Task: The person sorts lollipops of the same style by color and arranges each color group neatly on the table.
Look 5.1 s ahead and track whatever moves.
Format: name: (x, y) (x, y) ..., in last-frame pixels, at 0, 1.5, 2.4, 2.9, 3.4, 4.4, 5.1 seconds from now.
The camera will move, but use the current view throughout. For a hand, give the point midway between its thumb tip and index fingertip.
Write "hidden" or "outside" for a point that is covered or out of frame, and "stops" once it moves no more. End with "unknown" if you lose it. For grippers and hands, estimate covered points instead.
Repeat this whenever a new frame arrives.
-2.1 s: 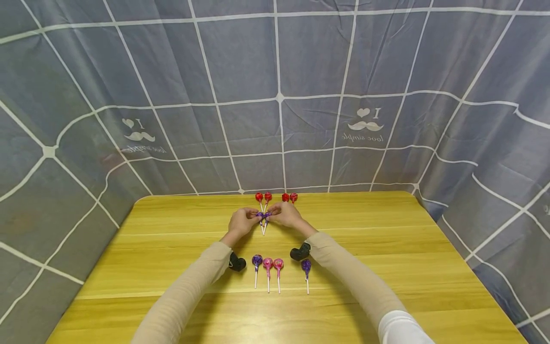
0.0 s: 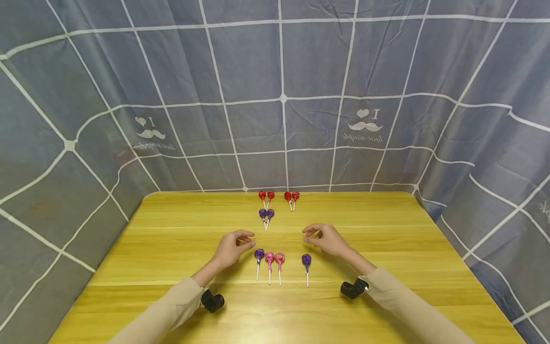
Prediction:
purple lollipop: (260, 257) (260, 257) (260, 258) (259, 258) (260, 258) (266, 232) (283, 216)
purple lollipop: (307, 263) (306, 261) (308, 261) (308, 262) (307, 261) (305, 244) (300, 223)
left hand: (252, 240) (259, 255) (260, 256) (258, 256) (258, 257) (266, 230) (280, 212)
right hand: (300, 237) (303, 261) (305, 261) (305, 261) (304, 261) (302, 243) (298, 220)

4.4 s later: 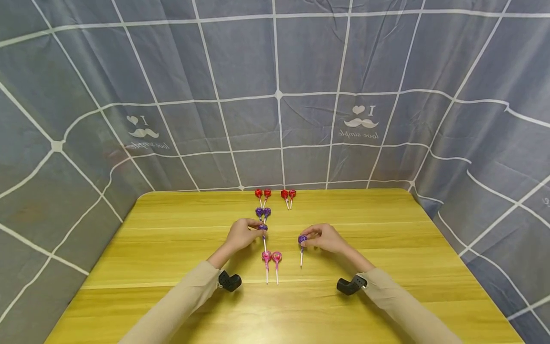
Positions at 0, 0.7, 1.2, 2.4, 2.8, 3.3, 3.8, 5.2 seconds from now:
purple lollipop: (263, 231) (279, 214) (286, 212) stops
purple lollipop: (302, 243) (297, 221) (297, 213) stops
left hand: (262, 229) (277, 211) (284, 209) (286, 212) (286, 212) (285, 211) (280, 208) (256, 243)
right hand: (299, 242) (295, 218) (294, 211) (293, 213) (293, 212) (294, 212) (297, 211) (293, 244)

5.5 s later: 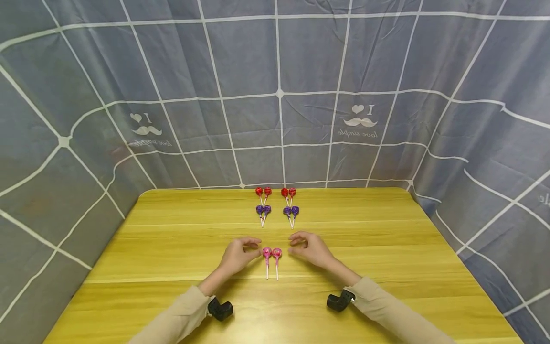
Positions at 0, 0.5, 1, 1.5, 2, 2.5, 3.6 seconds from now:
pink lollipop: (266, 255) (267, 255) (266, 253) (266, 253) (263, 251) (258, 239) (258, 232)
pink lollipop: (277, 256) (277, 256) (277, 255) (277, 255) (277, 254) (274, 240) (269, 232)
left hand: (259, 248) (265, 250) (266, 251) (265, 251) (263, 248) (257, 237) (256, 231)
right hand: (286, 246) (277, 251) (274, 255) (274, 255) (274, 253) (271, 240) (265, 230)

